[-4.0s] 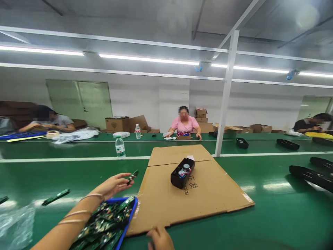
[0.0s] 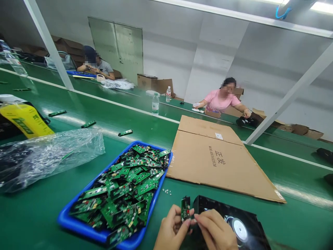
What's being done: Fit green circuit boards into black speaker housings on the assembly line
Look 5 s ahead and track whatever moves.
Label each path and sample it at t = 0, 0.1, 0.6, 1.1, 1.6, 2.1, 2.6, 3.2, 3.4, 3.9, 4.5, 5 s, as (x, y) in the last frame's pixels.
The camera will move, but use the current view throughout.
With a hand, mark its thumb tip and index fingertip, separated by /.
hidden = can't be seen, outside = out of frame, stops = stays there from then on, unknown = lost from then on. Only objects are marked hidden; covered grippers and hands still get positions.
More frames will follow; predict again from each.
green circuit board: (186, 210) (187, 213) (190, 219) (189, 215) (194, 228) (213, 226) (214, 214) (213, 213) (214, 213) (211, 207) (216, 210) (215, 211)
left hand: (192, 218)/(185, 220) (193, 221)/(188, 222) (197, 228)/(193, 230) (196, 222)/(186, 224) (204, 241)/(198, 224) (217, 223)/(218, 218) (215, 213)/(213, 208) (215, 210)/(216, 210) (216, 210)/(217, 211) (216, 206)/(212, 197) (221, 209)/(218, 207) (220, 209)/(218, 207)

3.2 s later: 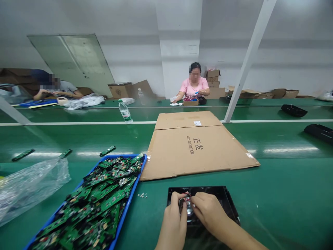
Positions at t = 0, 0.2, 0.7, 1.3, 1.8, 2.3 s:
left hand: (184, 200)/(187, 199) (184, 200)/(188, 200) (184, 197)/(184, 187) (186, 198)/(187, 196) (185, 198)/(187, 196) (186, 202)/(190, 200)
right hand: (192, 200)/(192, 209) (193, 200)/(193, 210) (205, 205)/(202, 203) (196, 199)/(195, 207) (197, 200)/(194, 208) (196, 200)/(195, 210)

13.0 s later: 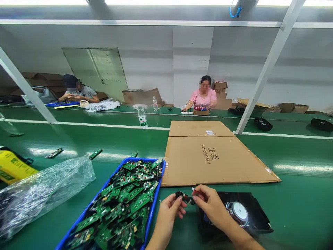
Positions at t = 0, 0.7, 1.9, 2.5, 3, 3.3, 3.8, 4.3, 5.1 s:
green circuit board: (185, 198) (163, 194) (183, 207) (189, 211) (206, 212) (216, 213) (212, 200) (210, 203) (216, 209)
left hand: (186, 197)/(185, 199) (170, 192)/(167, 198) (183, 203)/(185, 210) (193, 206)/(189, 210) unknown
right hand: (191, 196)/(192, 199) (187, 200)/(182, 201) (189, 204)/(188, 212) (201, 200)/(202, 204) (241, 215)/(225, 210) (240, 221)/(233, 227) (223, 206)/(218, 205) (226, 207)/(220, 212) (227, 211)/(224, 222)

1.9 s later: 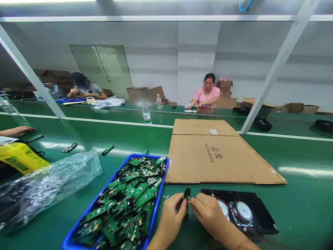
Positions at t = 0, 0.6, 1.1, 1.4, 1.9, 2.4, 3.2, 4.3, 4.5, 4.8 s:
green circuit board: (186, 203) (193, 208) (210, 210) (220, 211) (216, 198) (213, 200) (220, 207) stops
left hand: (186, 199)/(189, 206) (197, 203)/(192, 207) unknown
right hand: (193, 201)/(192, 208) (204, 197)/(206, 201) (244, 215)/(228, 208) (243, 221)/(236, 225) (227, 204)/(222, 203) (230, 206)/(224, 210) (231, 209)/(227, 220) (231, 212)/(226, 221) (231, 213)/(226, 222) (230, 213)/(228, 226)

